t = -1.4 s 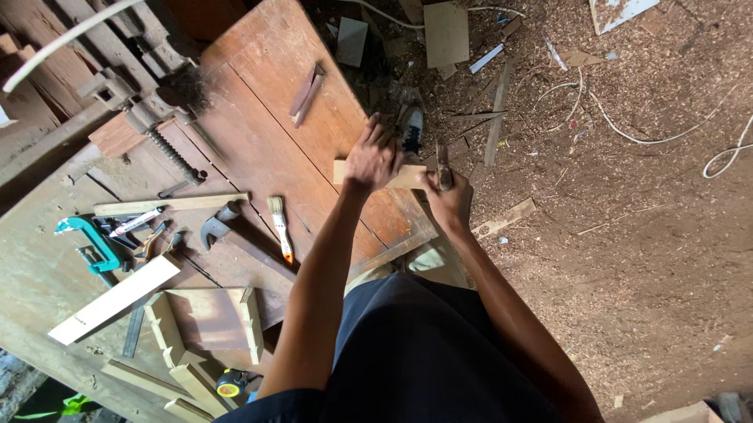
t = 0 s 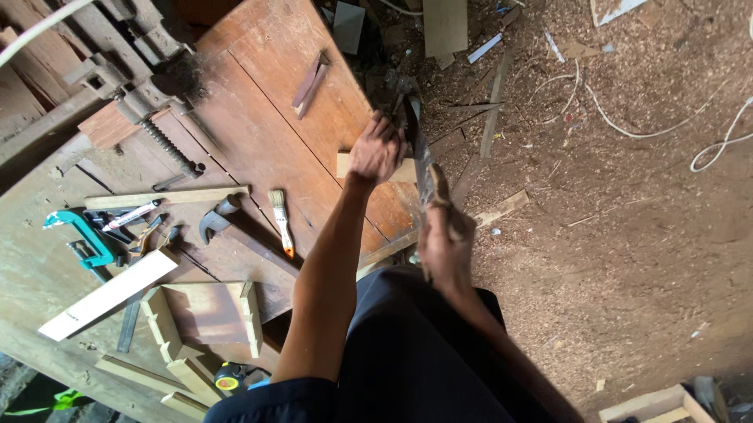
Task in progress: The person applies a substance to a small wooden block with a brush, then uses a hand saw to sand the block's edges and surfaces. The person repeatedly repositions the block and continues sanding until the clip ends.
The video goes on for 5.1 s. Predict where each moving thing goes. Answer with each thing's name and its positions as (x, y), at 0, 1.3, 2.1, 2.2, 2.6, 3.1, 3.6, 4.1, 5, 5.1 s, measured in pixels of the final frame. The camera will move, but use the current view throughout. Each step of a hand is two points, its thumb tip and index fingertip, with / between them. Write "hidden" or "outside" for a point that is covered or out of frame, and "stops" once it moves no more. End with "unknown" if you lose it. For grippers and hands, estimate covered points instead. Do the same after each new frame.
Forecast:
small wooden block: (379, 168) (374, 168) (365, 164) (365, 162) (362, 164) (365, 161) stops
hand saw with wooden handle: (426, 170) (421, 154) (413, 158) (413, 154) (409, 159) (407, 223) (408, 160) (407, 259) (417, 262) (405, 183)
left hand: (403, 139)/(395, 130) (402, 142)/(395, 136) (392, 131)/(385, 129) (392, 132)/(385, 128) (392, 134)/(385, 125) (391, 134)/(386, 126) (390, 137)/(385, 121) (390, 131)/(383, 124) (388, 129)/(381, 116) (386, 136)/(380, 119)
right hand: (427, 207)/(420, 219) (417, 171)/(413, 184) (414, 178)/(409, 195) (412, 179)/(404, 194) (413, 182)/(407, 199) (406, 262)/(396, 280) (391, 201)/(382, 208) (408, 323)/(395, 344) (426, 293)/(415, 323) (399, 221)/(398, 208)

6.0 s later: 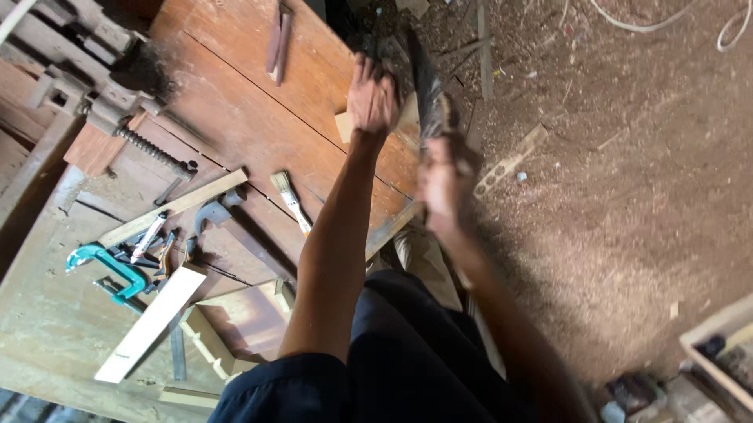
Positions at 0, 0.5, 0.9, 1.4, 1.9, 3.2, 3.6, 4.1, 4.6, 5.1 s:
small wooden block: (379, 118) (381, 119) (408, 107) (422, 110) (432, 101) stops
hand saw with wooden handle: (432, 103) (440, 119) (461, 84) (477, 71) (483, 58) (455, 38) (549, 91) (449, 37) (471, 56) (531, 86)
left hand: (398, 80)/(389, 74) (393, 76)/(386, 75) (400, 60)/(367, 25) (397, 62)/(366, 40) (408, 61)/(379, 39) (414, 62)/(385, 40) (411, 61)/(382, 40) stops
right hand: (426, 141)/(408, 148) (462, 159)/(460, 173) (483, 115)/(487, 134) (495, 97)/(506, 118) (512, 84)/(524, 103) (473, 53)/(487, 63) (618, 117)/(628, 142) (485, 59)/(499, 70) (495, 70)/(493, 79) (593, 114)/(612, 133)

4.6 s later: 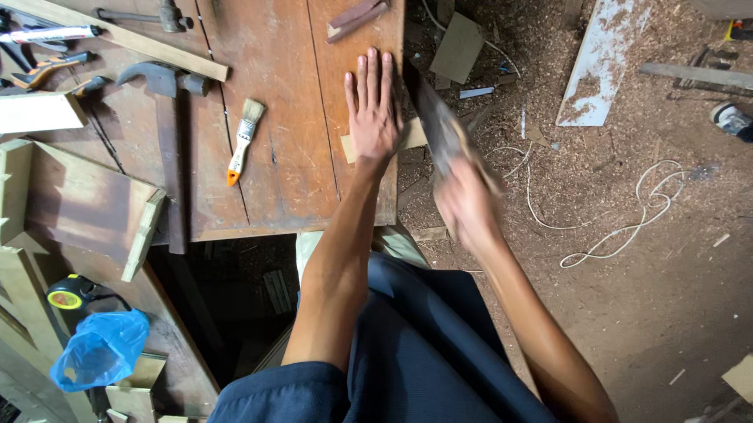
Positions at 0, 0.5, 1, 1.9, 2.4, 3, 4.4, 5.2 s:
hand saw with wooden handle: (445, 135) (469, 194) (430, 104) (473, 195) (484, 155) (454, 156) (447, 151) (440, 183)
right hand: (451, 160)/(445, 165) (489, 246)/(491, 268) (436, 121)/(439, 136) (492, 213)/(484, 229) (537, 182)/(522, 208) (500, 171)/(488, 206) (469, 158)/(464, 196) (453, 242)/(450, 251)

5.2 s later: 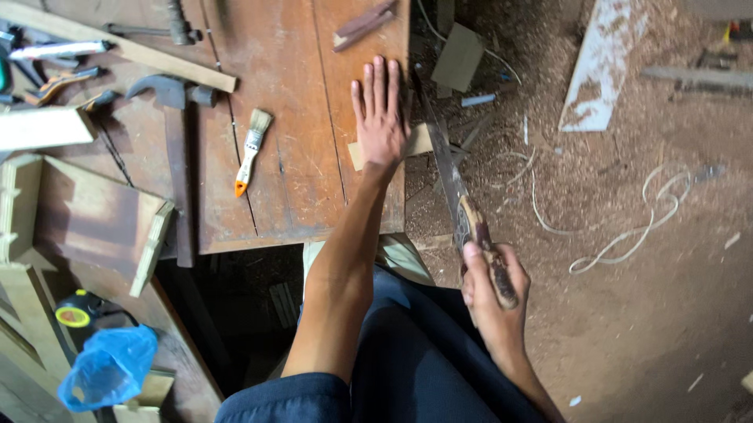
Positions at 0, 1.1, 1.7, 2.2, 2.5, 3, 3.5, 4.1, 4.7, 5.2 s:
small wooden block: (393, 147) (396, 149) (395, 149) (401, 155) (401, 162) (388, 175) (396, 161) (386, 179) (359, 186) (359, 188)
hand saw with wooden handle: (455, 194) (441, 104) (444, 110) (491, 118) (464, 134) (470, 160) (457, 162) (444, 152) (410, 186) (408, 193)
left hand: (402, 97)/(390, 61) (399, 108)/(395, 65) (400, 115)/(398, 64) (404, 117)/(400, 69) (420, 117)/(413, 83) (379, 184)/(386, 169) (390, 167)/(390, 153) (385, 177)/(384, 163) (368, 179)/(370, 160) (381, 172)/(405, 157)
right hand: (472, 252)/(469, 260) (443, 124)/(434, 149) (452, 145)/(454, 127) (453, 153)/(462, 171) (438, 162)/(457, 174) (440, 192)/(450, 202) (431, 184)/(440, 200) (420, 184)/(437, 197) (378, 205)/(392, 213) (376, 201)/(384, 214)

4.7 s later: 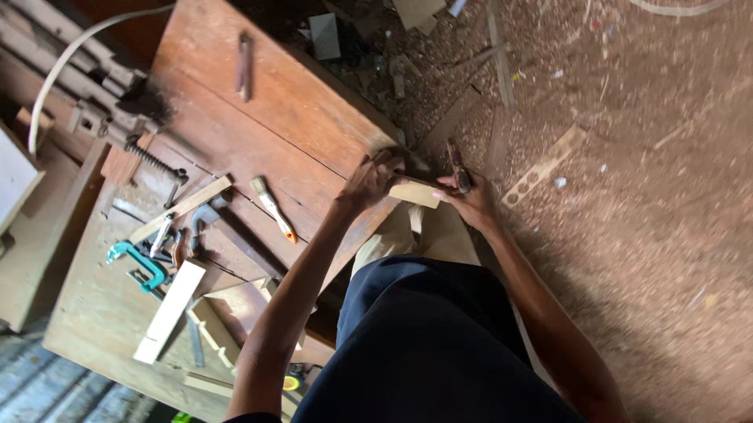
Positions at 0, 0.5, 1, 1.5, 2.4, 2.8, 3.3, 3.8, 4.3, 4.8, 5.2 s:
small wooden block: (406, 189) (399, 194) (395, 193) (390, 192) (389, 191) (391, 191) (389, 191) (401, 192) (424, 174) (438, 141) (444, 125)
hand saw with wooden handle: (454, 155) (455, 162) (465, 164) (441, 203) (437, 209) (441, 206) (438, 211) (463, 199) (479, 129) (443, 69) (441, 45)
left hand: (406, 181)/(401, 164) (406, 169)/(417, 142) (409, 164)/(406, 146) (411, 167)/(403, 144) (411, 166)/(411, 147) (414, 164)/(408, 143) (414, 164)/(408, 145) (413, 160)/(408, 143) (411, 132)/(400, 111) (407, 124)/(376, 117) (412, 112)/(378, 114)
right hand: (437, 192)/(455, 189) (428, 191)/(446, 196) (442, 184)/(446, 188) (453, 234)/(447, 264) (442, 241)/(433, 265) (440, 247)/(424, 265) (439, 247)/(433, 272) (444, 233)/(441, 242) (458, 167)/(479, 172) (455, 108)/(475, 97) (452, 71)/(470, 73)

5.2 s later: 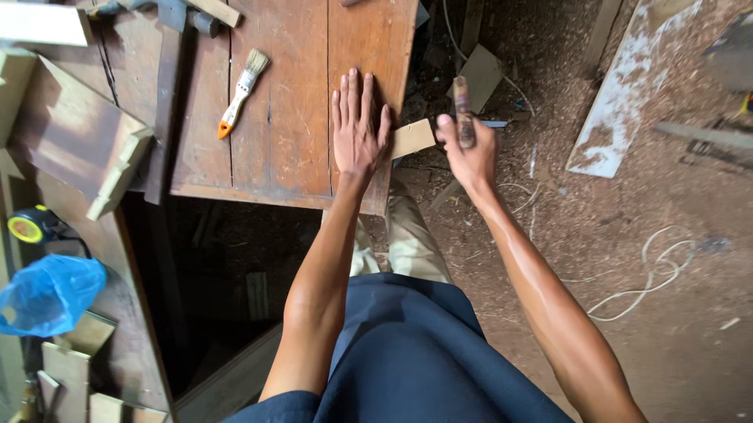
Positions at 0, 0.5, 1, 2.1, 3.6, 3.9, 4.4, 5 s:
hand saw with wooden handle: (461, 96) (458, 115) (449, 122) (448, 148) (443, 124) (467, 161) (456, 146) (450, 130)
left hand: (386, 107)/(365, 73) (389, 98)/(364, 65) (394, 106)/(372, 74) (410, 107)/(400, 66) stops
right hand: (447, 119)/(451, 136) (465, 129)/(468, 160) (468, 151)/(468, 180) (478, 168)/(478, 203) (465, 134)/(461, 158) (501, 178)/(487, 195) (495, 166)/(491, 197) (475, 138)/(463, 157)

